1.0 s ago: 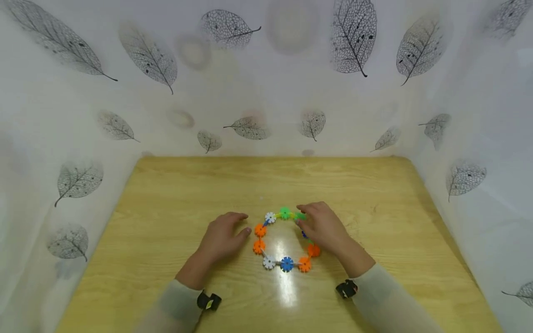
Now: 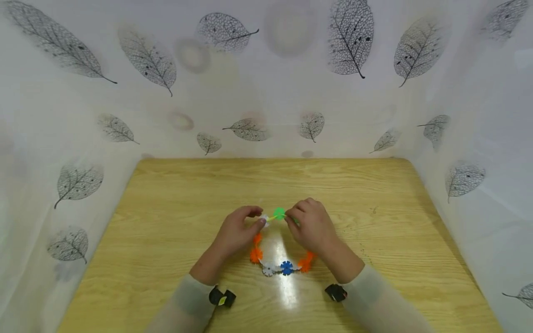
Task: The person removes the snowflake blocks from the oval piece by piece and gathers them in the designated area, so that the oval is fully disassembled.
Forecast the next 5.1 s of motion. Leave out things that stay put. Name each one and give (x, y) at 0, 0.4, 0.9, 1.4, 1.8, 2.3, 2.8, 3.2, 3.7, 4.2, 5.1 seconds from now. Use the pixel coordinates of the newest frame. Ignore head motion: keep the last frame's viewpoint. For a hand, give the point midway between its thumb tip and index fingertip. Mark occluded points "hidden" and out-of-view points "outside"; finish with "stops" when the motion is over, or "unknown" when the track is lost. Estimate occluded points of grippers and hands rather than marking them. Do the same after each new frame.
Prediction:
ring of interlocked snowflake blocks: (282, 243) (277, 245) (278, 248) (279, 249) (281, 253) (281, 251) (280, 252) (285, 251) (287, 251) (283, 252) (279, 258)
yellow snowflake block: (285, 219) (281, 221) (284, 228) (286, 229) (288, 232) (298, 227) (299, 224) (301, 222) (307, 222) (307, 224) (298, 231)
green snowflake block: hidden hidden (294, 228) (296, 230) (298, 234) (308, 229) (308, 227) (310, 227) (314, 225) (316, 226) (307, 233)
left hand: (264, 216) (273, 220) (274, 225) (276, 227) (274, 227) (268, 224) (270, 225) (273, 229) (273, 232) (271, 230) (265, 228)
right hand: (285, 218) (283, 225) (277, 229) (279, 232) (283, 234) (293, 229) (293, 225) (295, 223) (300, 221) (300, 223) (297, 233)

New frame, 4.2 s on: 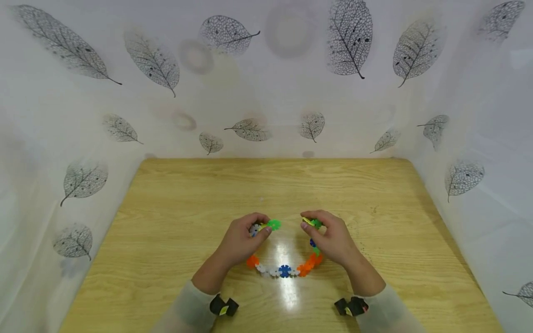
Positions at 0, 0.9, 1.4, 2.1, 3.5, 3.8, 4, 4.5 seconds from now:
ring of interlocked snowflake blocks: (284, 250) (279, 255) (279, 258) (268, 257) (265, 257) (265, 256) (277, 257) (279, 256)
yellow snowflake block: (307, 222) (299, 229) (295, 229) (290, 232) (284, 232) (276, 225) (245, 206) (212, 198)
green snowflake block: (316, 224) (307, 231) (305, 230) (297, 233) (291, 234) (291, 234) (305, 235) (308, 233)
orange snowflake block: hidden hidden hidden hidden (294, 243) (295, 243) (308, 244) (310, 243)
dark blue snowflake block: (313, 242) (307, 248) (305, 247) (297, 248) (295, 250) (296, 250) (308, 251) (311, 250)
left hand: (271, 228) (266, 227) (274, 227) (285, 232) (276, 233) (263, 225) (237, 210) (206, 199)
right hand: (301, 221) (298, 231) (295, 230) (292, 232) (291, 238) (295, 238) (304, 239) (309, 236)

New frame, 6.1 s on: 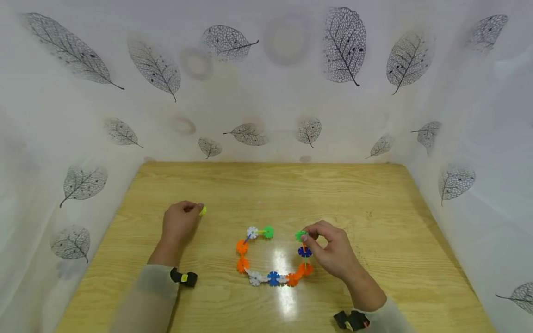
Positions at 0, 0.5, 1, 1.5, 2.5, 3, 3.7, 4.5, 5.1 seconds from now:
green snowflake block: (301, 236) (298, 235) (297, 235) (298, 236) (294, 230) (265, 205) (224, 197) (193, 206) (192, 210)
dark blue snowflake block: (304, 252) (303, 251) (303, 251) (300, 252) (303, 243) (305, 243) stops
left hand: (199, 206) (241, 209) (291, 234) (292, 236) (288, 231) (258, 206) (217, 197) (186, 205) (184, 211)
right hand: (301, 239) (299, 237) (300, 238) (296, 238) (292, 245) (298, 244) stops

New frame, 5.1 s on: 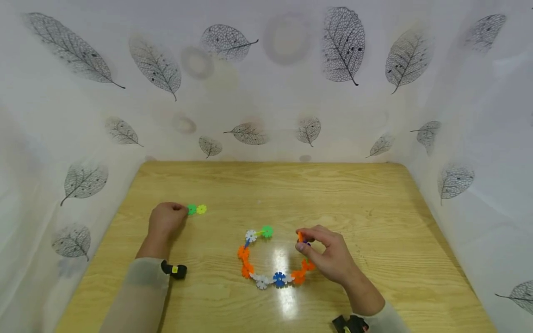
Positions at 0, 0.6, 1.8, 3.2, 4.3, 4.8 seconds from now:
orange snowflake block: (300, 237) (301, 237) (297, 236) (288, 237) (284, 236) (249, 204)
dark blue snowflake block: (306, 243) (307, 244) (304, 243) (295, 241) (290, 240) (298, 241)
left hand: (184, 209) (184, 209) (240, 218) (282, 237) (280, 235) (246, 203)

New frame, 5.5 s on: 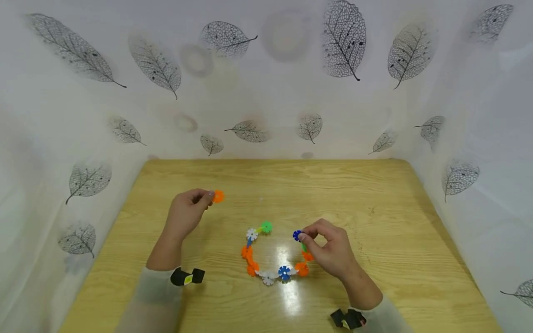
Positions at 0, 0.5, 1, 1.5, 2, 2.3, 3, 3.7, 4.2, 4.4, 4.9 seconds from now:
orange snowflake block: (218, 196) (191, 200) (182, 207) stops
dark blue snowflake block: (297, 236) (298, 239) (298, 240) (297, 240) (296, 239) (296, 239) (292, 240) (290, 238) (290, 236) (289, 235) (268, 216)
left hand: (213, 197) (185, 198) (175, 205) (175, 208) (175, 208) (180, 204) (249, 225) (289, 238) (287, 235) (286, 234) (264, 215)
right hand: (302, 239) (301, 242) (302, 244) (301, 244) (300, 243) (300, 243) (296, 243) (293, 241) (290, 245) stops

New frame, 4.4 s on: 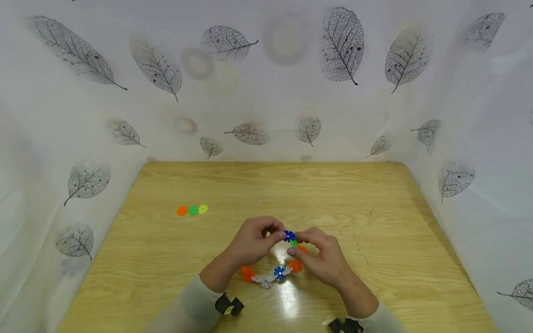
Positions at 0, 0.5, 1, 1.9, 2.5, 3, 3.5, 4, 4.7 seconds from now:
dark blue snowflake block: (289, 236) (268, 217) (242, 213) (178, 208) (170, 212) stops
left hand: (285, 236) (263, 216) (237, 212) (172, 208) (164, 212) (163, 212) (172, 213) (226, 222) (277, 242)

